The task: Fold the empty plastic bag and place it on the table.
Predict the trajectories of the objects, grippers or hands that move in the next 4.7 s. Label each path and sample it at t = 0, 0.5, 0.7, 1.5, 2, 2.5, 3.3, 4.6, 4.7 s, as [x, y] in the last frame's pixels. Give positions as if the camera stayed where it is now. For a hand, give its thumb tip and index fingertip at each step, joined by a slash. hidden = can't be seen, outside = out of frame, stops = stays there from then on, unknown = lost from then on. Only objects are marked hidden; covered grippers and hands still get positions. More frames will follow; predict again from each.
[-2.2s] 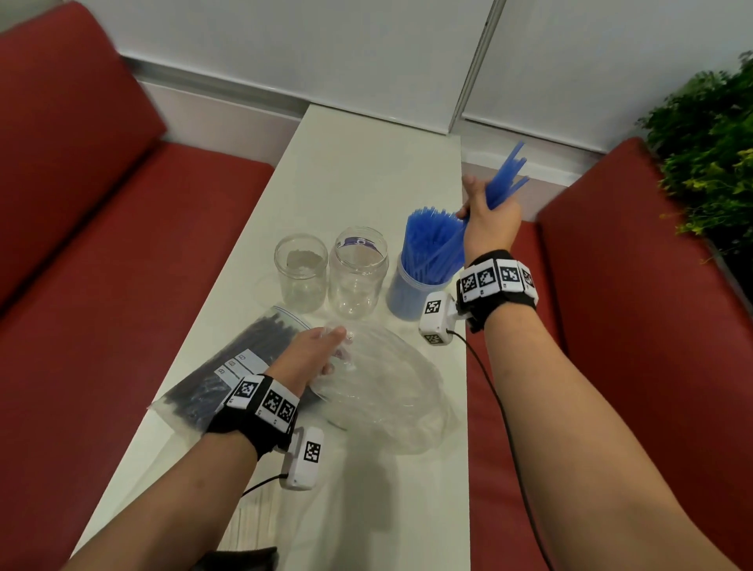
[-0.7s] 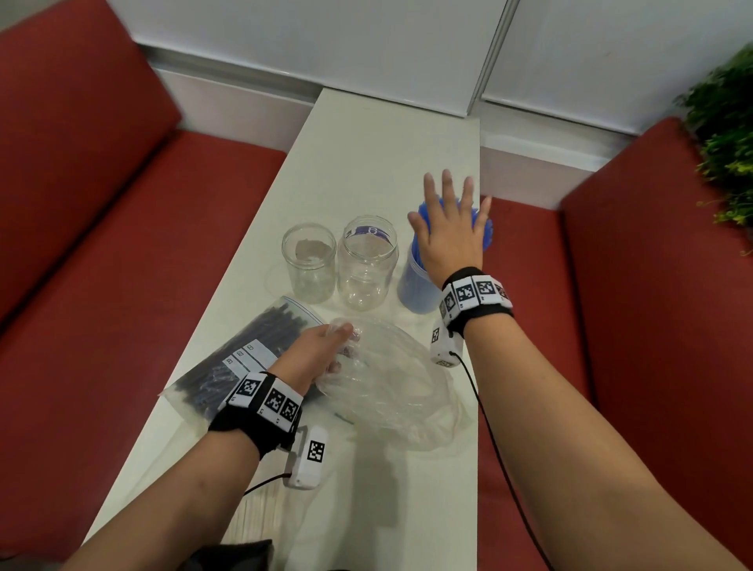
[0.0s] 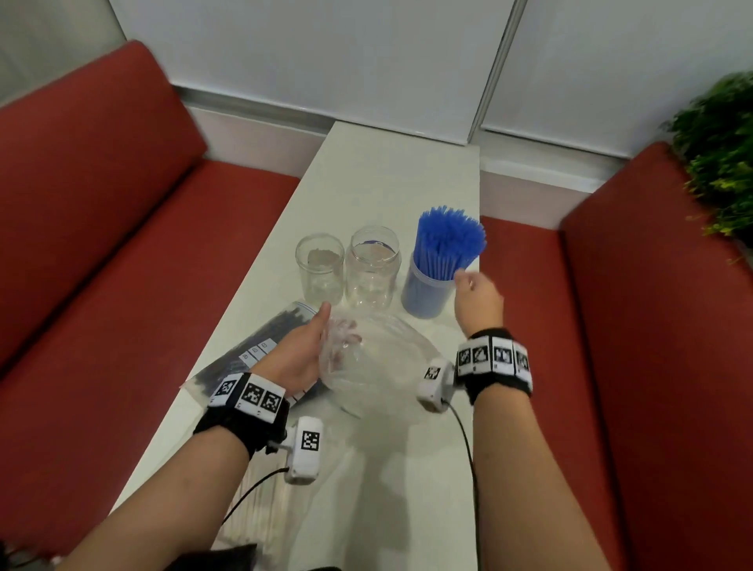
empty clear plastic bag: [379, 359] [355, 358] [342, 366] [348, 393] [351, 379] [338, 352] [365, 381] [369, 407] [361, 405]
left hand: [327, 305]/[357, 327] [308, 328]/[320, 317] [274, 312]/[289, 308] [371, 291]/[377, 286] [261, 214]/[279, 226] [262, 196]/[300, 223] [310, 285]/[314, 291] [284, 263]/[302, 269] [299, 264]/[303, 264]
right hand: [460, 271]/[454, 279] [407, 380]/[414, 380] [415, 380]/[422, 379] [373, 304]/[410, 281] [504, 363]/[511, 370] [407, 375]/[404, 373] [485, 370]/[474, 371] [530, 271]/[518, 270] [524, 284]/[509, 283]

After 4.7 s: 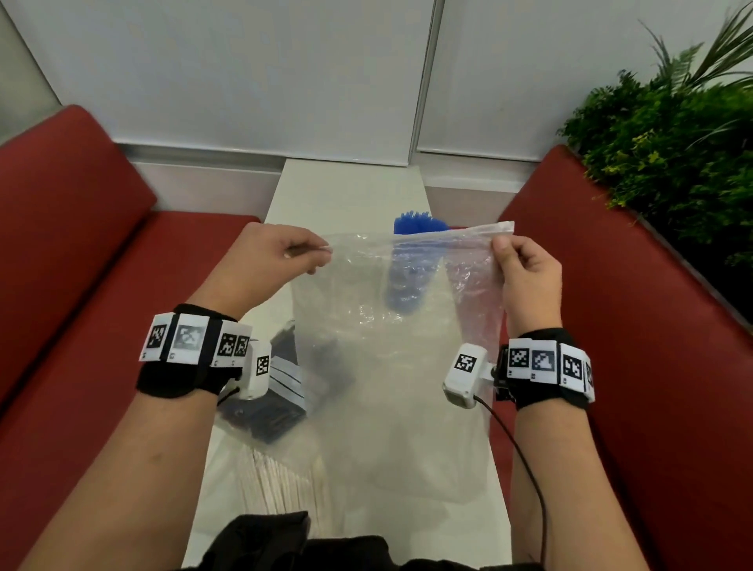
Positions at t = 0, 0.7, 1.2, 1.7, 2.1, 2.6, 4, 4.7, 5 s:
empty clear plastic bag: [398, 359] [397, 342] [407, 323] [399, 313] [374, 332] [407, 317] [364, 339] [340, 301] [353, 308]
left hand: [329, 254]/[331, 254] [410, 207]/[412, 216] [381, 269]/[380, 281] [289, 207]/[310, 212] [380, 216]/[387, 228] [316, 265]/[294, 297] [285, 284]/[288, 276] [356, 224]/[360, 219] [307, 269]/[280, 237]
right hand: [499, 240]/[488, 242] [417, 218]/[409, 230] [477, 198]/[468, 204] [547, 204]/[538, 208] [418, 206]/[440, 176] [577, 158]/[563, 192] [436, 301]/[432, 298] [352, 328]/[351, 309] [397, 285]/[391, 282]

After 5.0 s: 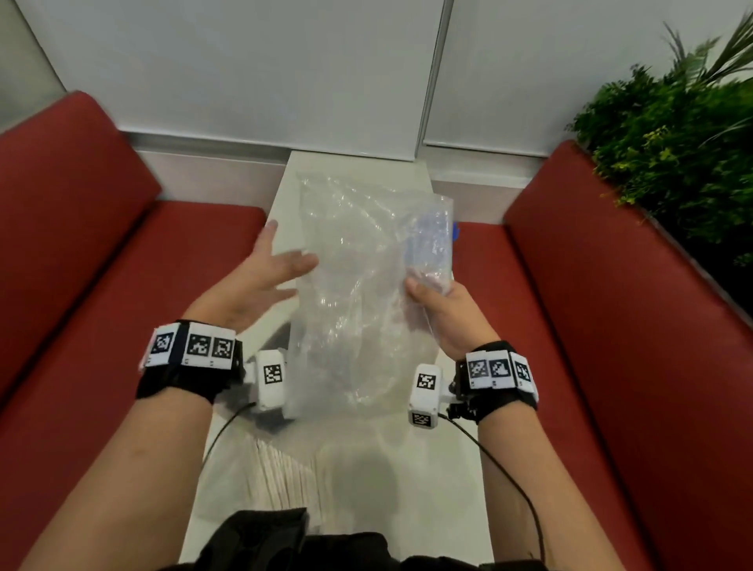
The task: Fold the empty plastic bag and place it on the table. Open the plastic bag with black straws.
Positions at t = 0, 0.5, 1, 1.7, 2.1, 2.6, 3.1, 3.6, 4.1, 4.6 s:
empty clear plastic bag: [365, 300] [402, 368] [449, 428] [453, 450] [440, 446] [422, 448] stops
zip bag of black straws: [288, 383] [288, 383] [288, 383] [288, 383] [288, 383] [286, 287] [257, 239] [237, 233] [286, 317] [261, 305]
left hand: [316, 261]/[288, 228] [364, 303]/[389, 322] [422, 371]/[401, 374] [416, 452]/[427, 409] [428, 434]/[424, 417] [279, 322]/[270, 321] [289, 302]/[289, 302] [274, 280]/[277, 277] [306, 288]/[307, 281] [297, 278]/[305, 277]
right hand: [406, 279]/[398, 275] [439, 349]/[425, 361] [476, 411]/[478, 419] [437, 451]/[445, 397] [436, 443]/[446, 399] [363, 353]/[388, 364] [374, 341]/[371, 341] [394, 339]/[393, 337] [318, 284]/[320, 289] [309, 286]/[311, 286]

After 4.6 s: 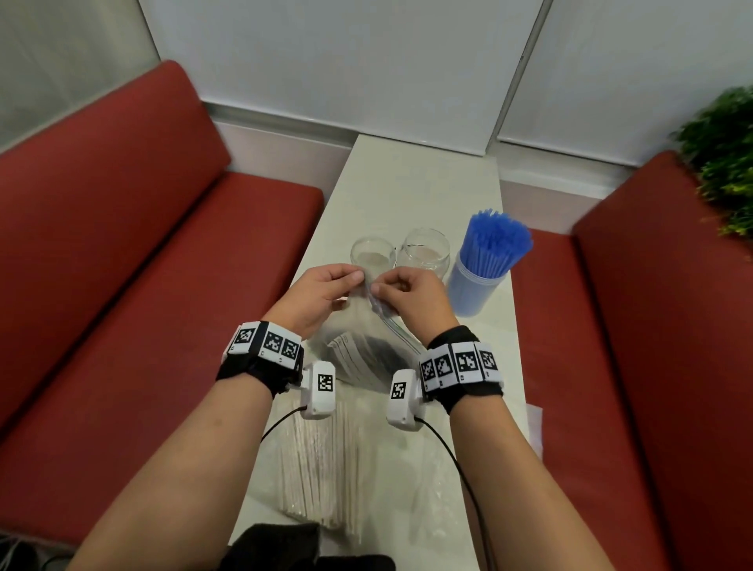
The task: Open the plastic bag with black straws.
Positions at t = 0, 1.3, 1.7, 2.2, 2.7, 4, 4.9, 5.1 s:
zip bag of black straws: [367, 347] [360, 363] [375, 362] [373, 332] [377, 345] [390, 326] [391, 344] [391, 354]
left hand: [360, 276]/[368, 276] [370, 274]/[368, 286] [366, 291]/[366, 307] [341, 311]/[325, 308] [393, 318]/[387, 293] [356, 335]/[373, 314] [357, 319]/[375, 327] [348, 337]/[356, 328]
right hand: [372, 288]/[374, 287] [383, 298]/[383, 306] [370, 307]/[377, 311] [424, 329]/[416, 319] [399, 308]/[404, 321] [398, 343]/[396, 296] [440, 341]/[427, 331] [437, 370]/[430, 346]

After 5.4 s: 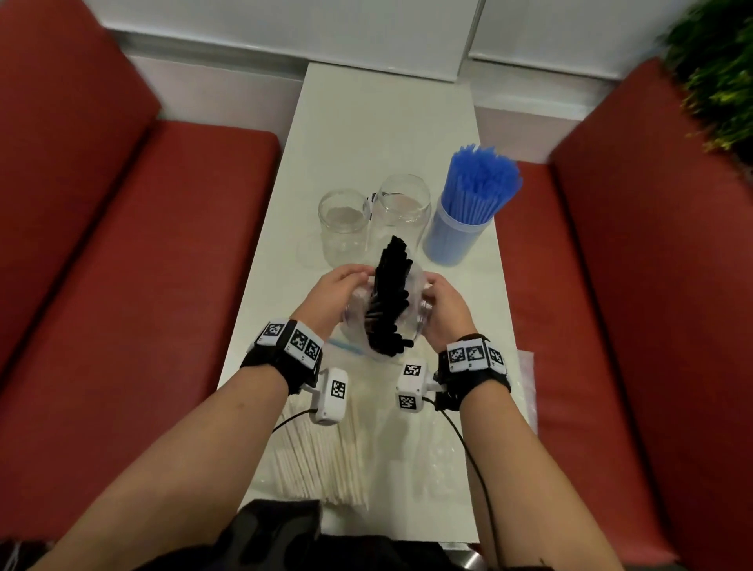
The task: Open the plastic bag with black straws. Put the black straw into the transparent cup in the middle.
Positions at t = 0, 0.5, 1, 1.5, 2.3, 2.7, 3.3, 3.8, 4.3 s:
bunch of black straws: hidden hidden hidden hidden [406, 286] [408, 281] [408, 278] [415, 267] [445, 136]
left hand: [363, 278]/[376, 273] [343, 290]/[353, 283] [332, 315]/[352, 291] [337, 313]/[353, 273] [326, 308]/[353, 274] [333, 309]/[351, 275] [334, 307]/[354, 275] [334, 303]/[358, 270] [334, 301]/[359, 269]
right hand: [418, 292]/[408, 281] [428, 302]/[426, 302] [438, 322]/[420, 301] [409, 332]/[407, 271] [397, 284]/[407, 264] [387, 277]/[398, 266] [392, 272]/[398, 269] [388, 242]/[402, 249] [418, 90]/[437, 102]

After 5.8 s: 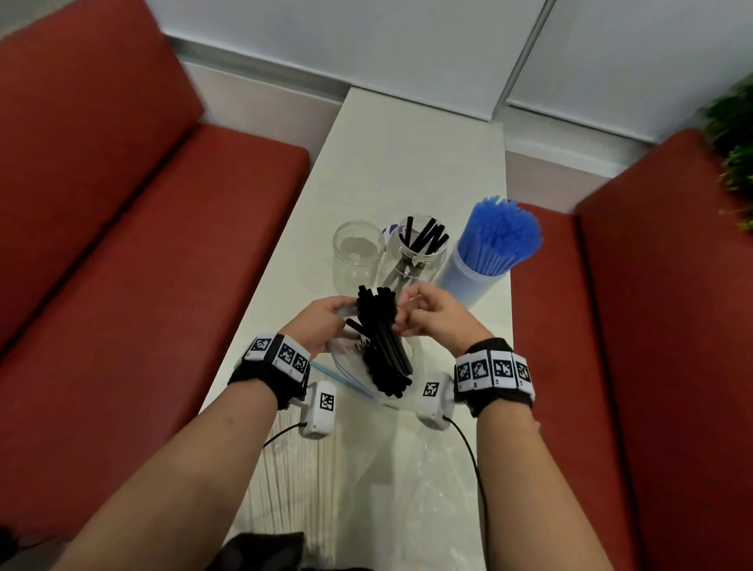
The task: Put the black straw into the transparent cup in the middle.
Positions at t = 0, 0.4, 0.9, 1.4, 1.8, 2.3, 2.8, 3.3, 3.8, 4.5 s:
bunch of black straws: hidden hidden hidden [400, 321] [421, 315] [492, 164] [429, 223] [425, 236] [421, 248] [421, 248]
left hand: [341, 327]/[365, 305] [338, 336]/[364, 308] [333, 342]/[366, 309] [330, 341]/[363, 312] [330, 341]/[363, 312] [342, 330]/[369, 310] [333, 336]/[368, 307] [333, 335]/[367, 307] [333, 340]/[366, 310] [338, 345]/[374, 319]
right hand: [411, 318]/[400, 305] [386, 397]/[390, 330] [384, 338]/[390, 321] [388, 322]/[391, 314] [399, 297]/[414, 306] [472, 117]/[496, 132] [407, 201]/[425, 204] [388, 231]/[403, 212] [425, 294]/[408, 282] [385, 353]/[394, 328]

